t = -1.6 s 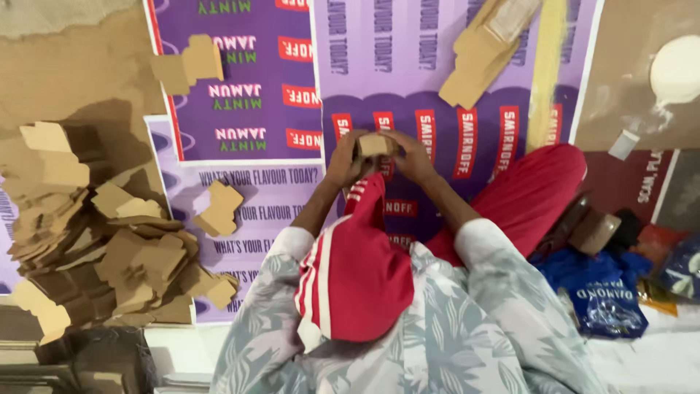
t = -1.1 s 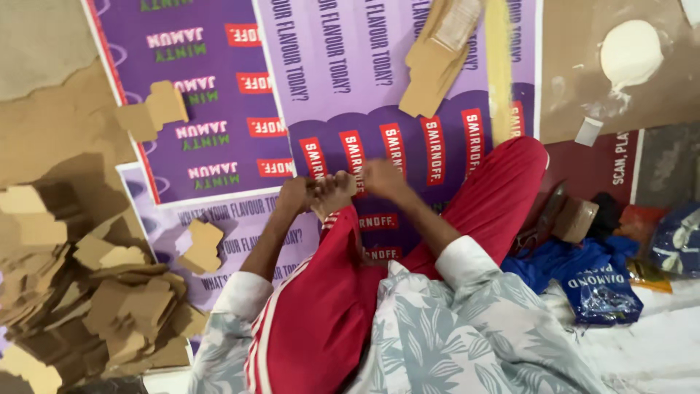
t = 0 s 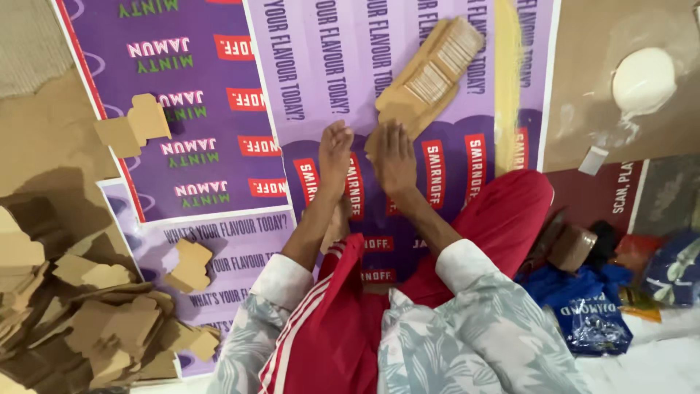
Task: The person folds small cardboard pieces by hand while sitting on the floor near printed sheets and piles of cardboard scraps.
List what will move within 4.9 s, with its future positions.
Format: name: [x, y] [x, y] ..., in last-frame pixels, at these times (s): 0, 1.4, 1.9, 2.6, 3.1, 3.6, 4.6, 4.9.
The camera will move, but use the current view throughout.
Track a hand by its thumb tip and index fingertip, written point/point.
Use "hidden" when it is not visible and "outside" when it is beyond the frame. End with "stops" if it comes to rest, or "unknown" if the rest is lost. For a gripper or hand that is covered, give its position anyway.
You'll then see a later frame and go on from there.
left hand: [349, 127]/[342, 118] [360, 146]/[360, 148] [363, 146]/[355, 146] [355, 149]/[353, 148] [350, 145]/[345, 145] [351, 147]/[344, 142] [364, 150]/[357, 150] [356, 142]/[353, 142]
right hand: [366, 150]/[386, 118] [359, 152]/[365, 137] [362, 147]/[365, 136] [375, 142]/[394, 100] [375, 149]/[388, 101] [360, 152]/[359, 124] [387, 127]/[382, 110] [370, 147]/[388, 100]

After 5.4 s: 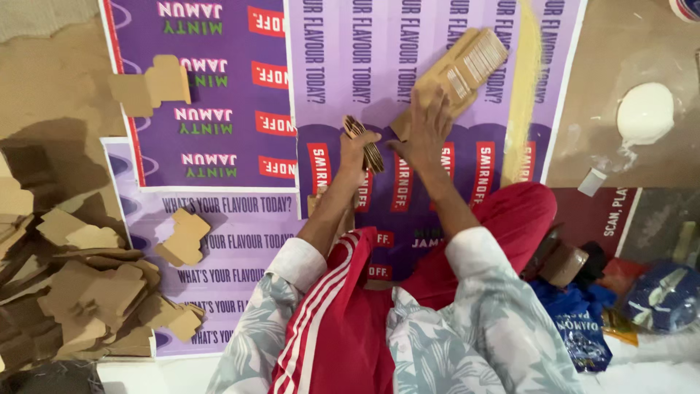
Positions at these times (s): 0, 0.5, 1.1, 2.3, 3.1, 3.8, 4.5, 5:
thick bundle of folded brown cardboard pieces: [363, 144] [369, 150] [368, 150] [340, 159] [369, 139] [386, 140] [370, 132] [375, 133]
left hand: [377, 138]/[373, 138] [382, 144]/[372, 141] [379, 142]/[371, 137] [346, 149]/[344, 149] [382, 133]/[372, 131] [396, 132]/[388, 125] [382, 126]/[378, 123] [387, 129]/[382, 126]
right hand: [398, 142]/[419, 99] [401, 139]/[401, 114] [398, 144]/[398, 114] [366, 168]/[355, 143] [404, 136]/[424, 97] [405, 127]/[408, 112] [396, 126]/[417, 106] [414, 118]/[431, 86]

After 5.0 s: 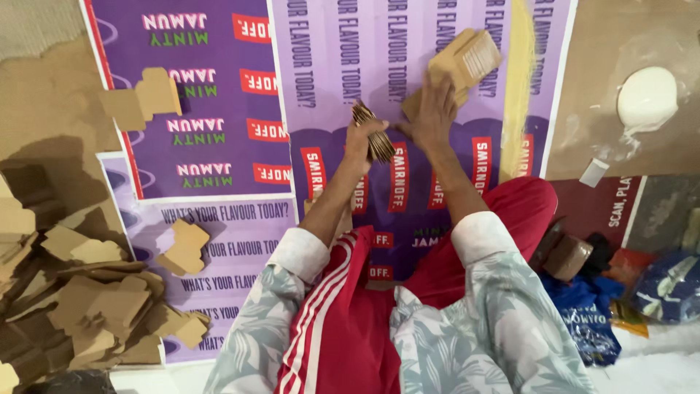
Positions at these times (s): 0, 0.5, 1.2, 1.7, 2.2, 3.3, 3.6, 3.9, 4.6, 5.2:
thick bundle of folded brown cardboard pieces: [373, 131] [371, 139] [378, 140] [286, 153] [326, 161] [381, 133] [387, 136] [356, 137] [374, 128] [369, 131]
fanned stack of flat cardboard blanks: [464, 63] [464, 63] [456, 75] [456, 75] [456, 75] [468, 64] [459, 70] [459, 70] [467, 77] [467, 76]
left hand: [384, 127]/[379, 124] [381, 133]/[376, 128] [387, 132]/[384, 123] [287, 138]/[282, 135] [327, 155]/[324, 139] [393, 126]/[382, 117] [395, 129]/[389, 118] [365, 127]/[357, 121] [380, 116]/[374, 114] [376, 119]/[371, 114]
right hand: [412, 115]/[428, 81] [403, 121]/[426, 77] [409, 115]/[415, 100] [313, 154]/[324, 125] [348, 133]/[348, 119] [408, 111]/[433, 80] [408, 125]/[413, 105] [387, 131]/[392, 106] [402, 105]/[430, 80] [395, 113]/[415, 88]

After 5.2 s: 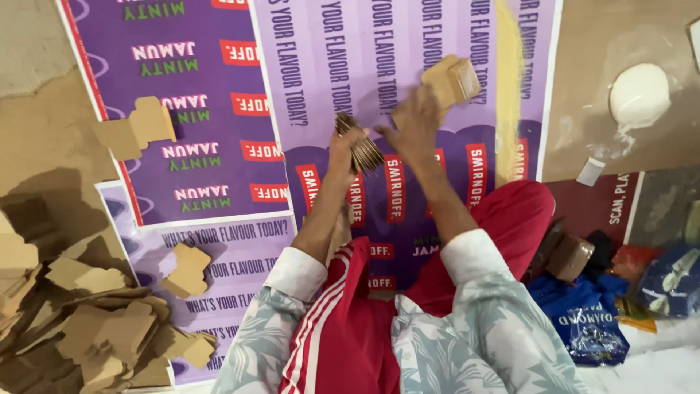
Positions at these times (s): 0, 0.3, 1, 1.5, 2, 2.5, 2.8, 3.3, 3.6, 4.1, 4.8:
thick bundle of folded brown cardboard pieces: [359, 143] [366, 145] [366, 154] [335, 168] [333, 172] [318, 174] [336, 166] [333, 170] [339, 160] [346, 174] [352, 156]
fanned stack of flat cardboard blanks: [451, 82] [432, 85] stops
left hand: [364, 131]/[359, 126] [368, 137]/[361, 125] [371, 168]/[354, 148] [319, 168]/[329, 155] [300, 152]/[318, 149] [302, 149]/[323, 153] [314, 152]/[327, 152] [312, 150]/[335, 151] [326, 168]/[338, 168] [340, 172]/[331, 154] [311, 220]/[312, 200]
right hand: [383, 124]/[401, 97] [406, 121]/[403, 101] [397, 124]/[381, 137] [361, 167]/[376, 152] [323, 187]/[330, 146] [328, 173]/[338, 172] [359, 141]/[349, 143] [341, 142]/[341, 123] [354, 137]/[347, 136] [348, 169]/[345, 160] [366, 161]/[366, 150]

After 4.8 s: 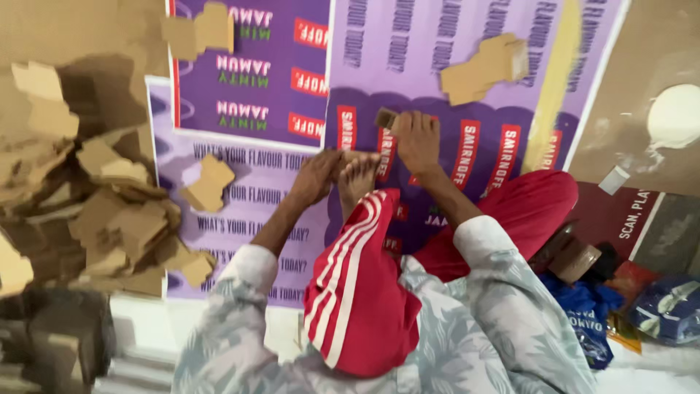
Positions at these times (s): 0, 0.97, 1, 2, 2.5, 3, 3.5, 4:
small bundle of folded brown cardboard pieces: [352, 160] [352, 160] [352, 160] [353, 162] [354, 163] [376, 142] hidden hidden
thick bundle of folded brown cardboard pieces: [389, 120] [382, 123] [383, 124] [377, 126] [388, 119] [411, 120] [376, 132] [386, 135]
left hand: [334, 174]/[340, 155] [382, 137]/[372, 120] [381, 137]/[371, 119] [361, 136]/[360, 115] [345, 169]/[344, 151] [367, 127]/[375, 119] [364, 101]/[374, 108] [368, 96]/[383, 104]
right hand: [401, 129]/[405, 117] [385, 142]/[398, 118] [385, 141]/[398, 117] [376, 138]/[391, 118] [392, 130]/[402, 110] [429, 111]/[410, 108] [370, 150]/[376, 106] [408, 120]/[398, 115]

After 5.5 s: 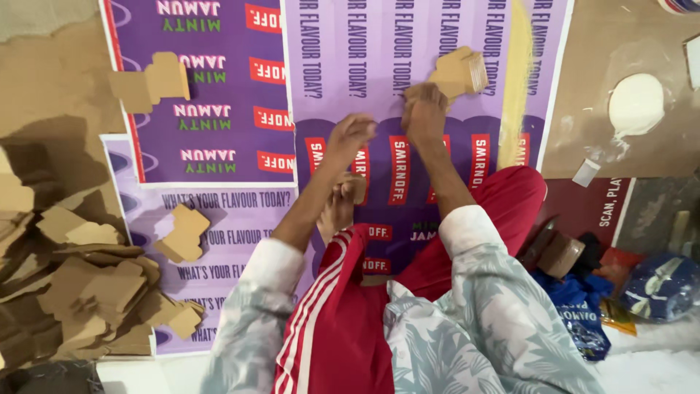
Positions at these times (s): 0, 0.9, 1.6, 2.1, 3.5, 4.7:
thin bundle of folded brown cardboard pieces: [421, 94] [366, 123] [368, 120] [350, 124] [365, 129] [340, 132]
fanned stack of flat cardboard blanks: [458, 73] [458, 73] [458, 73] [458, 73] [458, 73] [406, 82]
left hand: [371, 130]/[370, 119] [374, 108]/[365, 112] [381, 107]/[375, 111] [358, 114]/[352, 114] [377, 119]/[371, 114] [351, 125]/[344, 124]
right hand: [409, 101]/[426, 82] [392, 101]/[420, 76] [396, 112]/[409, 80] [375, 126]/[393, 87] [377, 121]/[385, 105] [365, 128]/[372, 102]

